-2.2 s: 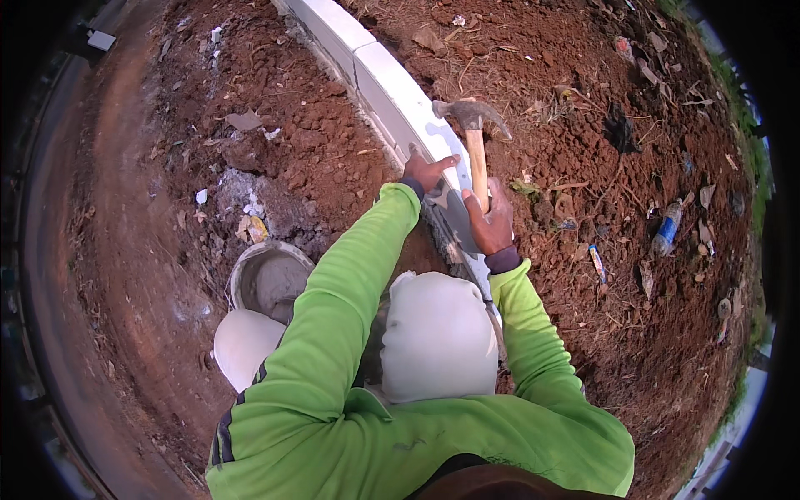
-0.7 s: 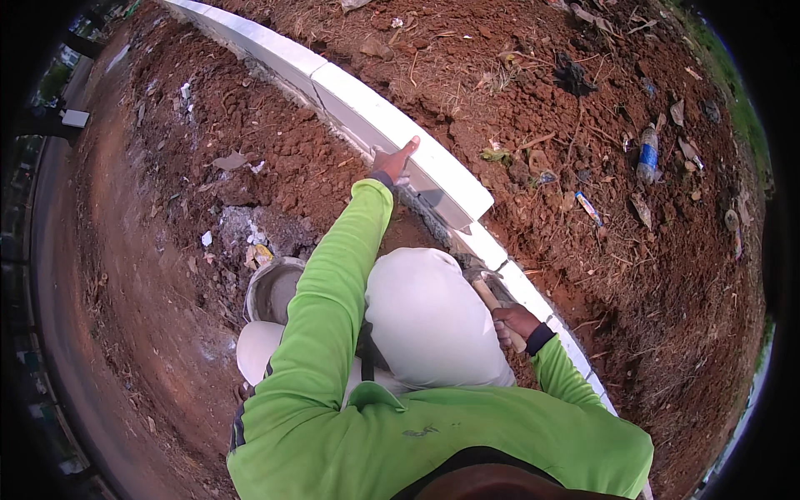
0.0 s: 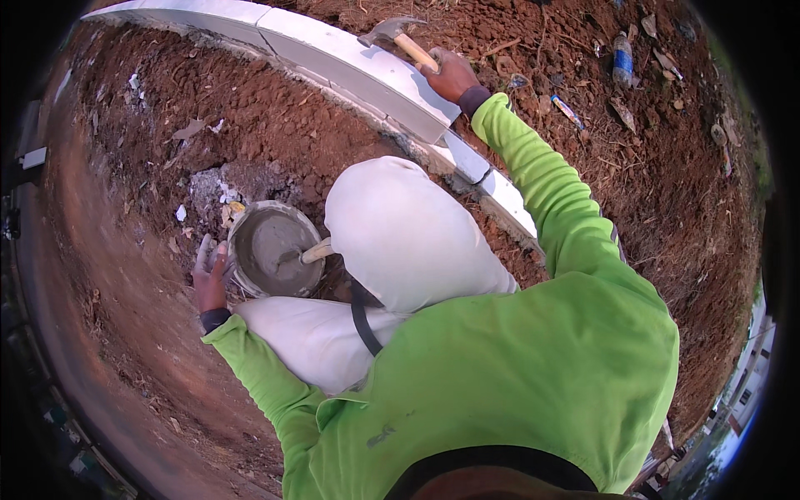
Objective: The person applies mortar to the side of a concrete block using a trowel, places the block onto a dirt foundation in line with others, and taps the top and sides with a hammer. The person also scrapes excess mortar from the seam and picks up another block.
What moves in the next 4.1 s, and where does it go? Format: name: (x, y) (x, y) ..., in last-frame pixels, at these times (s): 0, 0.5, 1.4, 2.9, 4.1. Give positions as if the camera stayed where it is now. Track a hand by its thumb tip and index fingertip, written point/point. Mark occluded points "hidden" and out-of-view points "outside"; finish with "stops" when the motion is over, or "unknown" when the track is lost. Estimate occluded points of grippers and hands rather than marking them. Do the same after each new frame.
claw hammer with wooden handle: (410, 47) (385, 56) (395, 64) stops
mortar trowel: (308, 256) (308, 256) (308, 256) (276, 267) (299, 230)
left hand: (221, 248)/(208, 238) (213, 264)/(203, 254) (214, 261)/(205, 250) (246, 309)/(233, 305) (247, 275)/(251, 272)
right hand: (420, 68)/(428, 58) (396, 76)/(401, 59) (318, 113)/(320, 89) (301, 255)/(299, 237) (342, 203)/(358, 214)

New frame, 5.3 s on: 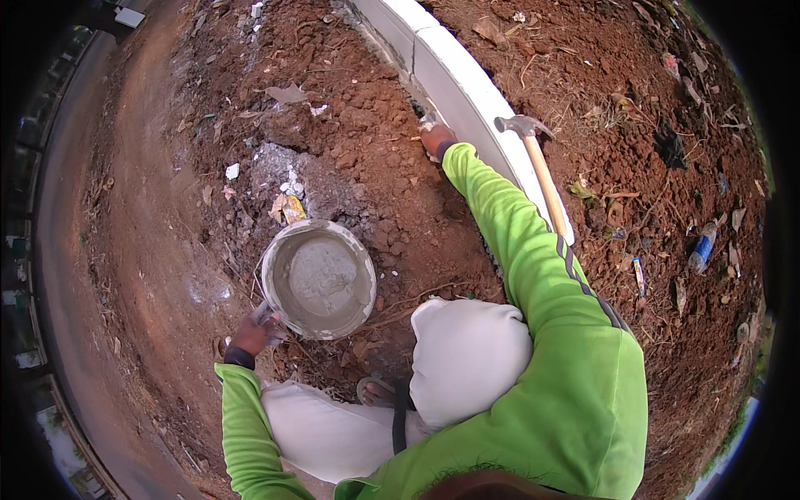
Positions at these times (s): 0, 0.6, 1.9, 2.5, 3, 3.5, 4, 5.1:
mortar trowel: (421, 115) (420, 100) (420, 74) (439, 125) (444, 131) (452, 131) (475, 194) (489, 236)
left hand: (275, 313)/(269, 299) (269, 319)/(260, 307) (249, 338)/(242, 327) (246, 341)/(239, 326) (245, 342)/(238, 329) (250, 337)/(244, 321) (247, 338)/(241, 322) (255, 328)/(250, 308)
right hand: (420, 131)/(427, 143) (411, 131)/(421, 131) (411, 98)/(421, 99) (431, 146)/(440, 156) (439, 147)/(446, 165) (447, 149)/(456, 161) (475, 214)/(482, 220) (491, 270)/(499, 266)

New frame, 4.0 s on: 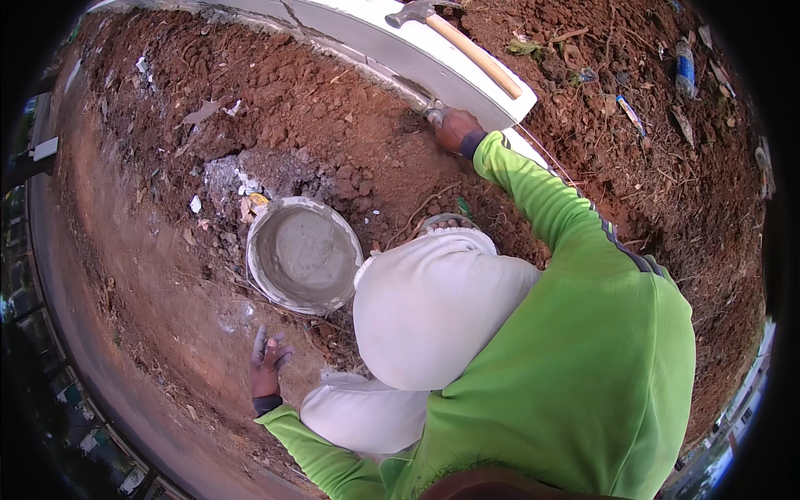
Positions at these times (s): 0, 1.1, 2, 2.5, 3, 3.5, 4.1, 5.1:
mortar trowel: (422, 100) (457, 136) (457, 125) (488, 165) (389, 145) (511, 175) (646, 431) (671, 333)
round bucket of mortar: (304, 255) (304, 255) (304, 255) (304, 255) (304, 255) (299, 251) (379, 302) (474, 306)
left hand: (270, 340)/(262, 327) (272, 327)/(263, 311) (273, 324)/(266, 310) (271, 308)/(259, 300) (256, 297)/(256, 298) (311, 288)/(321, 298) (334, 332)/(347, 317) (468, 329)/(471, 329)
right hand: (430, 119)/(442, 122) (472, 166)/(480, 159) (475, 152)/(484, 151) (503, 206)/(511, 190) (424, 192)/(423, 178) (527, 244)/(533, 229) (625, 471)/(637, 462) (671, 382)/(676, 361)

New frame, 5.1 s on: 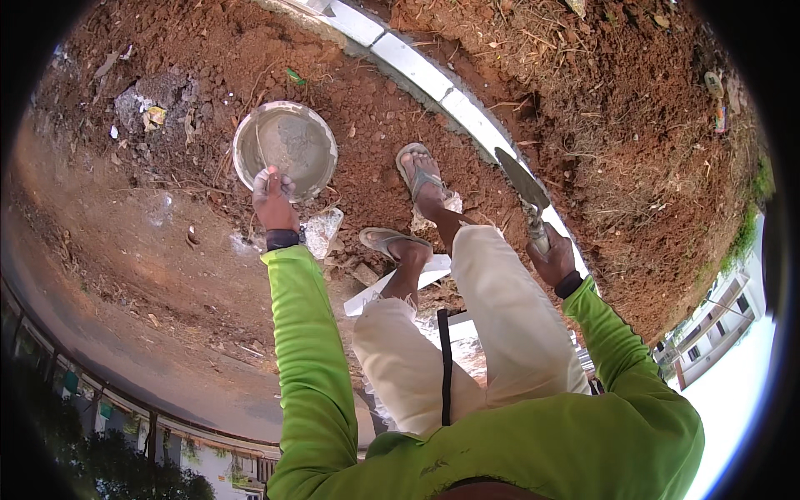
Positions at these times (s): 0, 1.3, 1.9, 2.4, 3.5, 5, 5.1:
mortar trowel: (528, 190) (356, 130) (350, 139) (326, 107) (321, 117) (343, 21) (360, 14)
round bucket of mortar: (285, 151) (300, 140) (299, 138) (293, 137) (302, 134) (286, 146) (291, 135)
left hand: (270, 169)/(276, 168) (275, 179)/(264, 169) (270, 174)/(269, 164) (261, 178)/(259, 167) (269, 172)/(268, 161) (256, 186)/(256, 174) (257, 180)/(257, 169)
right hand: (530, 245)/(538, 224) (394, 148)/(396, 130) (380, 139)/(390, 127) (361, 113)/(361, 82) (350, 123)/(357, 101) (362, 44)/(363, 39) (371, 40)/(370, 36)

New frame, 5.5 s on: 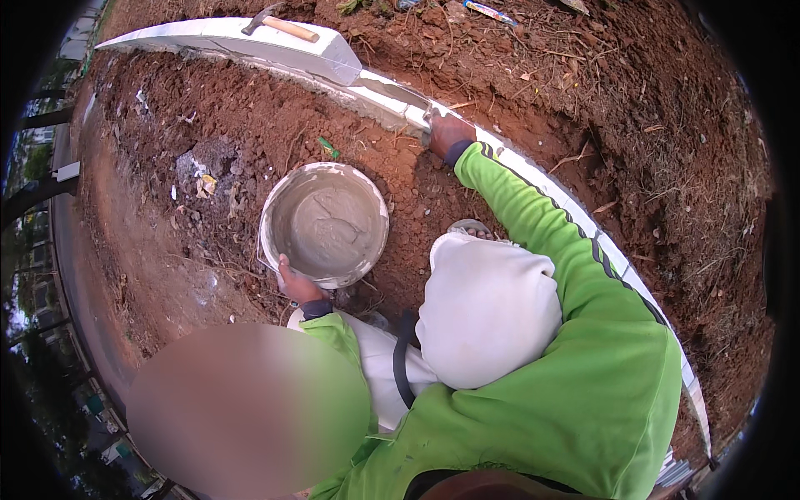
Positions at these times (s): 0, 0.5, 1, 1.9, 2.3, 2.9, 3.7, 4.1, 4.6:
mortar trowel: (402, 97) (423, 111) (436, 124) (362, 215) (354, 231) (426, 101) (477, 139) (470, 140) (356, 220)
left hand: (280, 258)/(286, 252) (283, 253)/(288, 248) (284, 255)/(285, 249) (284, 250)/(298, 239) (278, 257)/(290, 243) (275, 260)/(287, 252) (276, 259)/(285, 252) (280, 258)/(289, 251) (285, 253)/(303, 248)
right hand: (433, 130)/(435, 122) (454, 148)/(454, 123) (459, 157)/(463, 132) (384, 228)/(385, 216) (382, 225)/(388, 236) (447, 127)/(454, 126) (498, 172)/(504, 154) (483, 179)/(490, 160) (385, 225)/(386, 211)

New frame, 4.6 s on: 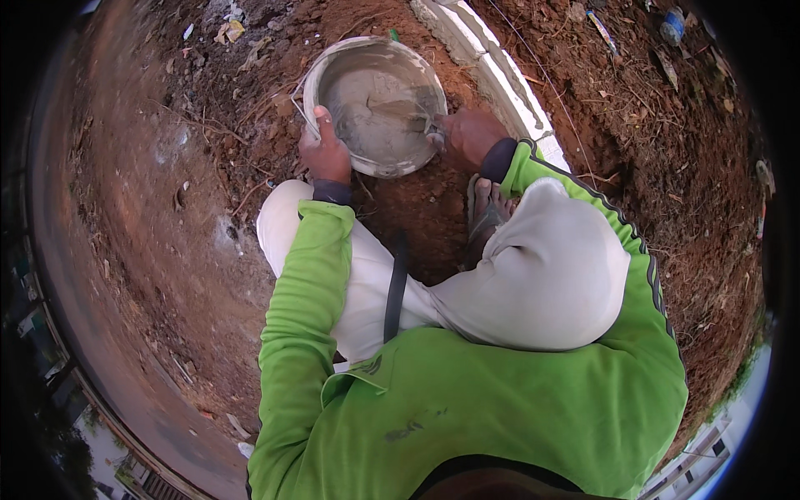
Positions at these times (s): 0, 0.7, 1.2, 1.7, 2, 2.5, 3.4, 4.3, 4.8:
mortar trowel: (408, 114) (418, 117) (549, 128) (570, 176) (570, 185) (472, 101) (461, 121) (584, 230) (583, 219)
left hand: (319, 108)/(332, 115) (304, 113)/(309, 114) (301, 116)/(298, 114) (296, 116)/(301, 117) (297, 115)/(300, 115) (315, 114)/(317, 117) (310, 114)/(310, 119) (304, 114)/(290, 120) (295, 112)/(290, 118)
right hand: (437, 133)/(440, 122) (472, 126)/(447, 136) (554, 159)/(559, 157) (567, 211)/(577, 204) (564, 222)/(576, 215) (504, 146)/(506, 124) (499, 157)/(483, 151) (578, 264)/(589, 257) (577, 257)/(588, 250)

